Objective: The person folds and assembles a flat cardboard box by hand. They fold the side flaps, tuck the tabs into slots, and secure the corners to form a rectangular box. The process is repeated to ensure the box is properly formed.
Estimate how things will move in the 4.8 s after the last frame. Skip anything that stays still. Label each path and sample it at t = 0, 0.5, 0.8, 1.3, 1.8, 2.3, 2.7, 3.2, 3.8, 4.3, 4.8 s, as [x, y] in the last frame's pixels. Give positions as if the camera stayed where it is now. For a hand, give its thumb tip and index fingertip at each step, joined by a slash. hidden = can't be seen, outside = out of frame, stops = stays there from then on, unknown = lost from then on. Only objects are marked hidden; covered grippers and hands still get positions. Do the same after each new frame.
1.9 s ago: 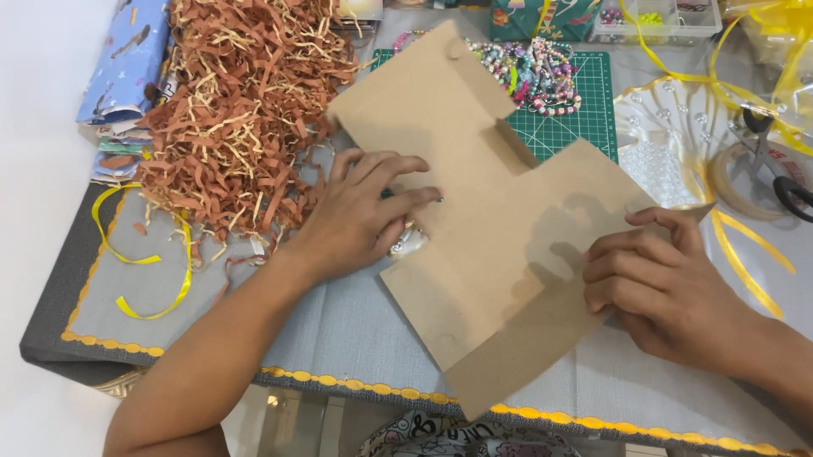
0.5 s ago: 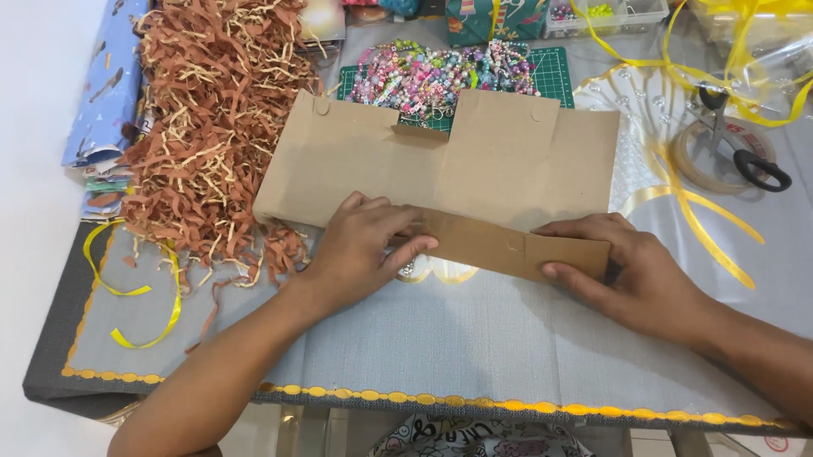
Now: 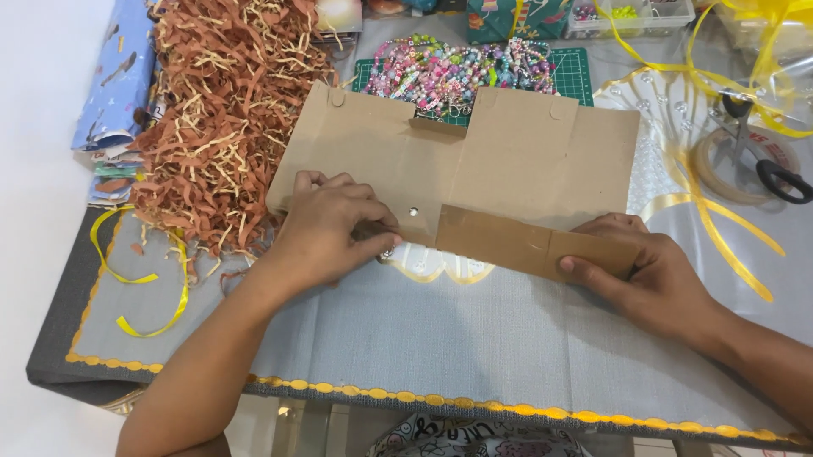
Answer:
brown cardboard box: [483, 175] [490, 173] [501, 171] [496, 164] [482, 163] [483, 159] [474, 153] [475, 151] [464, 151] stops
left hand: [401, 241]/[393, 236] [425, 220]/[425, 212] [461, 223]/[483, 229] [489, 244]/[481, 241] [455, 235]/[483, 243] [470, 228]/[477, 223] [491, 244]/[508, 209] [498, 238]/[496, 236] [526, 246]/[521, 240] [522, 236]/[517, 249] [524, 240]/[524, 246]
right hand: [568, 268]/[565, 258] [575, 268]/[556, 260] [579, 271]/[582, 261] [579, 259]/[582, 248] [596, 237]/[638, 217] [609, 248]/[632, 205] [585, 214]/[579, 213] [561, 252]/[553, 236] [547, 259]/[539, 243] [555, 253]/[552, 250] [550, 267]/[545, 273]

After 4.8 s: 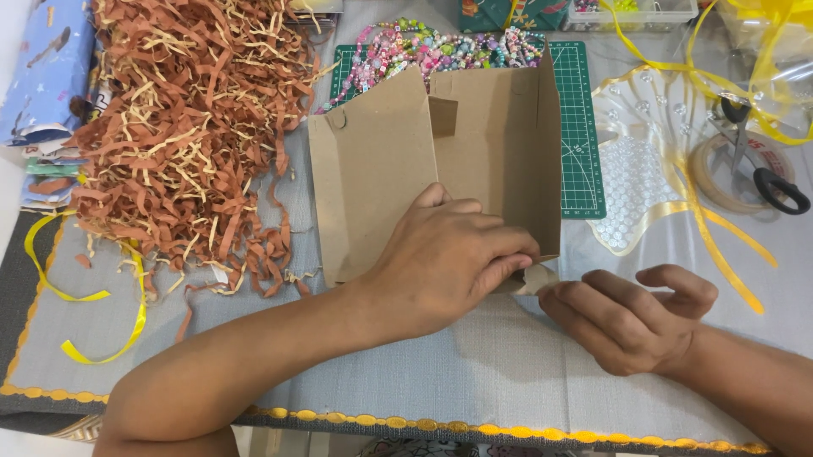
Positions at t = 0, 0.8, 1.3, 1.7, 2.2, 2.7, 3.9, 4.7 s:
brown cardboard box: [460, 160] [460, 160] [459, 159] [460, 160] [462, 161] [463, 161] [471, 155] [481, 160]
left hand: [528, 259]/[525, 263] [527, 257]/[518, 263] [526, 254]/[511, 263] [527, 257]/[517, 264] [531, 266]/[529, 273] [537, 269]/[537, 269] [415, 231]/[413, 247] [500, 249]/[485, 260]
right hand: [553, 287]/[547, 293] [551, 290]/[569, 309] [561, 303]/[572, 319] [563, 303]/[571, 320] [549, 265]/[575, 295] [536, 267]/[560, 276] [583, 196]/[580, 218] [528, 274]/[533, 281]

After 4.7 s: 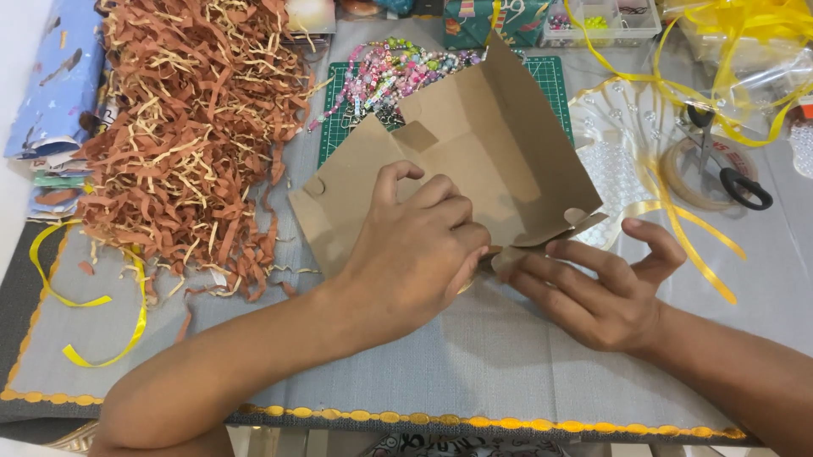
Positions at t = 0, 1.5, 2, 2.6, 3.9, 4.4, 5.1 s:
brown cardboard box: [464, 163] [471, 178] [474, 175] [473, 173] [549, 215] [477, 186] [496, 207]
left hand: [483, 244]/[470, 255] [503, 271]/[505, 276] [503, 275]/[493, 272] [494, 276]/[495, 270] [493, 259]/[478, 284] [399, 100]/[403, 124] [396, 172]/[377, 177]
right hand: [511, 268]/[515, 273] [524, 302]/[518, 295] [527, 286]/[512, 284] [544, 288]/[514, 276] [656, 157]/[639, 113] [585, 189]/[575, 157] [577, 193]/[548, 192]

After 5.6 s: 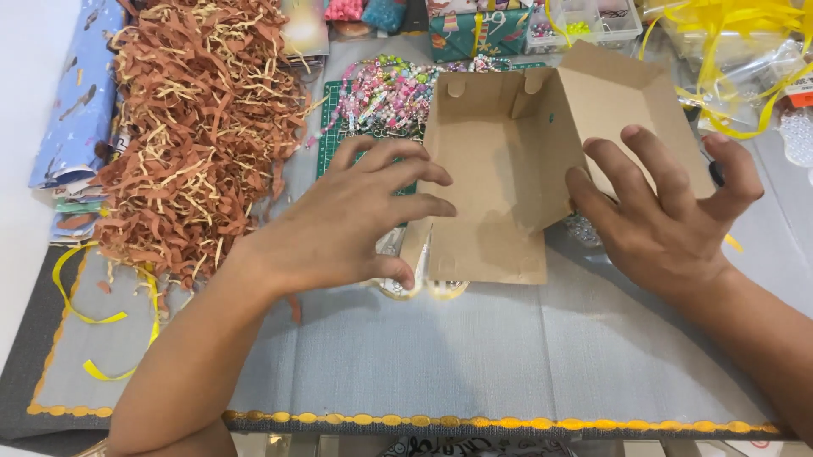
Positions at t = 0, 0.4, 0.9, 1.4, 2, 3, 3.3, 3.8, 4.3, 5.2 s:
brown cardboard box: [521, 171] [520, 161] [507, 152] [502, 149] [510, 143] [513, 146] [499, 134] [489, 140] [494, 151] [495, 154]
left hand: [406, 291]/[450, 215] [407, 265]/[435, 221] [418, 220]/[417, 223] [466, 200]/[452, 195] [473, 254]/[486, 167] [490, 241]/[468, 228] [431, 201]/[443, 196] [447, 219]/[451, 223] [459, 230]/[453, 237] [459, 229]/[457, 233]
right hand: [607, 157]/[586, 175] [567, 230]/[532, 191] [533, 248]/[525, 246] [510, 255]/[520, 261] [544, 201]/[553, 193] [520, 214]/[528, 227] [499, 212]/[497, 222] [477, 239]/[480, 246] [488, 246]/[489, 266] [485, 248]/[484, 263]

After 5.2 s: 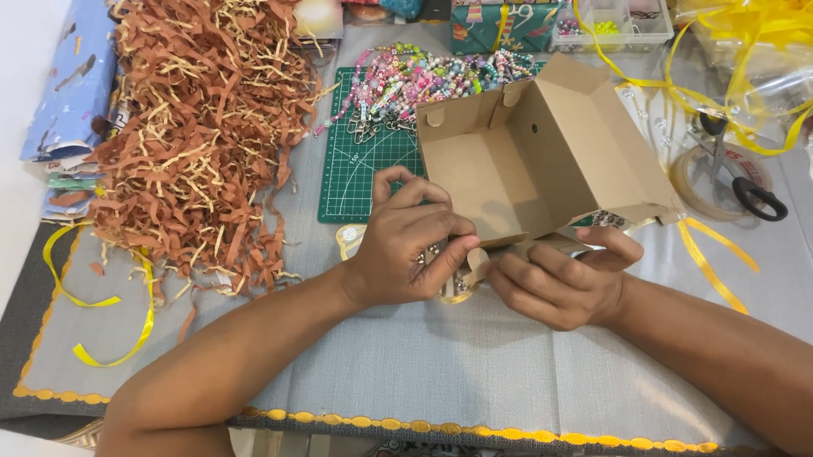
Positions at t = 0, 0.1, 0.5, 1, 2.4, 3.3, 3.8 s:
right hand: [503, 258]/[498, 273] [503, 259]/[495, 272] [494, 250]/[491, 260] [494, 244]/[484, 258] [497, 261]/[492, 270] [491, 265]/[499, 249] [502, 244]/[503, 248]

